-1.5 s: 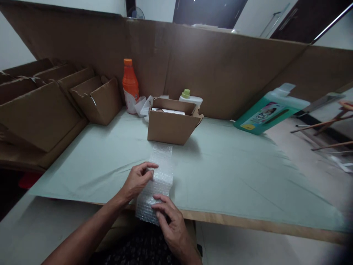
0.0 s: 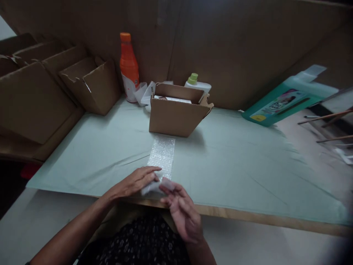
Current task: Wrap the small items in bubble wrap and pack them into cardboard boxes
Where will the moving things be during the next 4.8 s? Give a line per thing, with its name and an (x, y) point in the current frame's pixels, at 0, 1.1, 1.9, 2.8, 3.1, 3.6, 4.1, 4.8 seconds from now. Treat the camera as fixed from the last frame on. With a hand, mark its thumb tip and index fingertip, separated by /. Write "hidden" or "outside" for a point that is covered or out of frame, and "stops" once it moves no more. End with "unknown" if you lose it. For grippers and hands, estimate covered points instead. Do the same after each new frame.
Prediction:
narrow bubble wrap strip: (160, 166) (160, 160) (163, 166) (161, 167) (161, 165) (163, 169) (160, 168) (161, 175)
left hand: (154, 173)/(161, 170) (151, 189)/(157, 171) (151, 184)/(159, 184) (151, 182)/(153, 170) (153, 176)/(154, 165) (156, 175)/(158, 166) (146, 176)/(139, 166) (165, 177)/(162, 172)
right hand: (181, 197)/(172, 184) (165, 184)/(156, 179) (174, 189)/(164, 184) (175, 187)/(175, 175) (167, 190)/(161, 181) (170, 182)/(166, 174) (167, 177)/(163, 169) (169, 182)/(167, 174)

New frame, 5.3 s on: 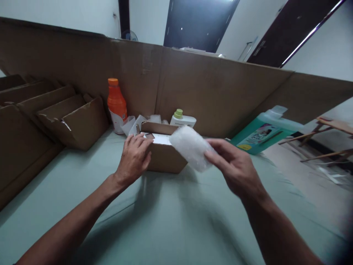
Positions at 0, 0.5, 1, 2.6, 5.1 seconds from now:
narrow bubble wrap strip: (191, 148) (188, 145) hidden (179, 185) hidden
cardboard box with white carton: (164, 152) (164, 152) (164, 152) (149, 192) (278, 162)
left hand: (149, 150)/(154, 141) (148, 150)/(155, 148) (148, 148)/(155, 144) (119, 219)/(115, 199) (196, 224)/(200, 216)
right hand: (205, 151)/(199, 144) (178, 137)/(180, 136) (184, 141)/(182, 143) (169, 213)/(173, 199) (271, 191)/(290, 186)

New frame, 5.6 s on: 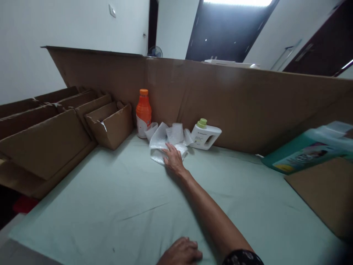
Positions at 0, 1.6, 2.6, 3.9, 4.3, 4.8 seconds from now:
cardboard box with purple-edged packs: (110, 125) (106, 187) (196, 207) (186, 162) stops
wide bubble wrap sheet: (158, 138) (158, 138) (159, 153) (150, 163) (147, 203) (174, 225)
left hand: outside (78, 226)/(74, 201) (152, 153)/(149, 154) (152, 165)/(150, 166) (140, 204)/(141, 197) (157, 257)/(164, 249)
right hand: (166, 158)/(161, 153) (143, 217)/(142, 184) (209, 199)/(210, 187) (195, 182)/(198, 176) (182, 232)/(180, 208) (213, 220)/(215, 203)

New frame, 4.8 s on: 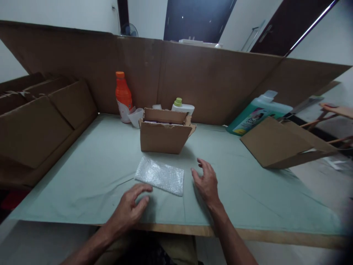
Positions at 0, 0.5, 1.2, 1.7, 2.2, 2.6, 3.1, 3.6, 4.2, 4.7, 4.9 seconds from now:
wide bubble wrap sheet: (160, 176) (161, 176) (150, 196) (149, 204) (159, 186) (161, 185) (158, 182) (158, 191) stops
left hand: (149, 195)/(154, 191) (141, 171)/(142, 163) (132, 198)/(137, 194) (132, 183)/(133, 173) (145, 172)/(146, 158) (154, 181)/(157, 168) (142, 161)/(145, 158) (131, 191)/(138, 192) (148, 193)/(156, 182) (136, 182)/(135, 181) (139, 186)/(132, 169)
right hand: (189, 169)/(190, 159) (186, 175)/(185, 171) (190, 203)/(187, 198) (172, 182)/(172, 172) (178, 171)/(178, 160) (178, 172)/(176, 164) (178, 162)/(176, 162) (183, 200)/(174, 199) (167, 198)/(161, 190) (178, 189)/(178, 188) (182, 192)/(183, 180)

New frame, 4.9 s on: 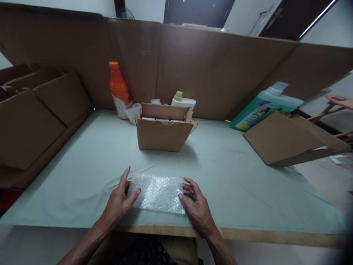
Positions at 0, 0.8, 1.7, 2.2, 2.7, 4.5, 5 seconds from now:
cardboard box with purple-edged packs: (165, 130) (165, 130) (165, 130) (165, 130) (166, 130) outside outside
wide bubble wrap sheet: (158, 194) (170, 113) (169, 121) (170, 119) (166, 119) hidden hidden
left hand: (137, 187)/(129, 168) (148, 111)/(150, 115) (151, 121)/(151, 123) (152, 116)/(156, 115) (152, 134)/(145, 125) (197, 193)/(206, 179) (197, 194)/(202, 188)
right hand: (182, 193)/(183, 180) (190, 113)/(184, 112) (185, 123)/(181, 125) (190, 115)/(188, 117) (180, 137)/(185, 127) outside outside

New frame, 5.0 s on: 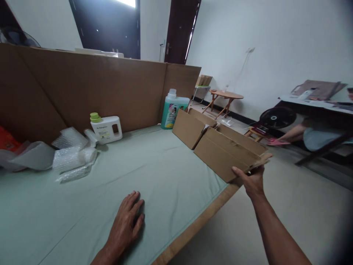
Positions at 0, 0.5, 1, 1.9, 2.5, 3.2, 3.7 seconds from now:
cardboard box with purple-edged packs: (229, 152) (198, 149) (198, 149) (198, 149) (198, 149) hidden hidden
small folded bubble wrap piece: (68, 158) (68, 158) (68, 158) (45, 160) outside outside outside
left hand: (139, 214)/(143, 202) (144, 219)/(144, 206) (77, 264)/(95, 245) (37, 199)/(45, 194) (31, 200)/(44, 185) (28, 196)/(38, 189) unknown

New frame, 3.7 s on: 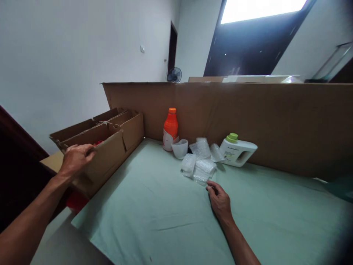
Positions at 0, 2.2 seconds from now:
cardboard box with red packet: (95, 155) (214, 186)
right hand: (209, 186)/(207, 183) (252, 209)/(237, 199)

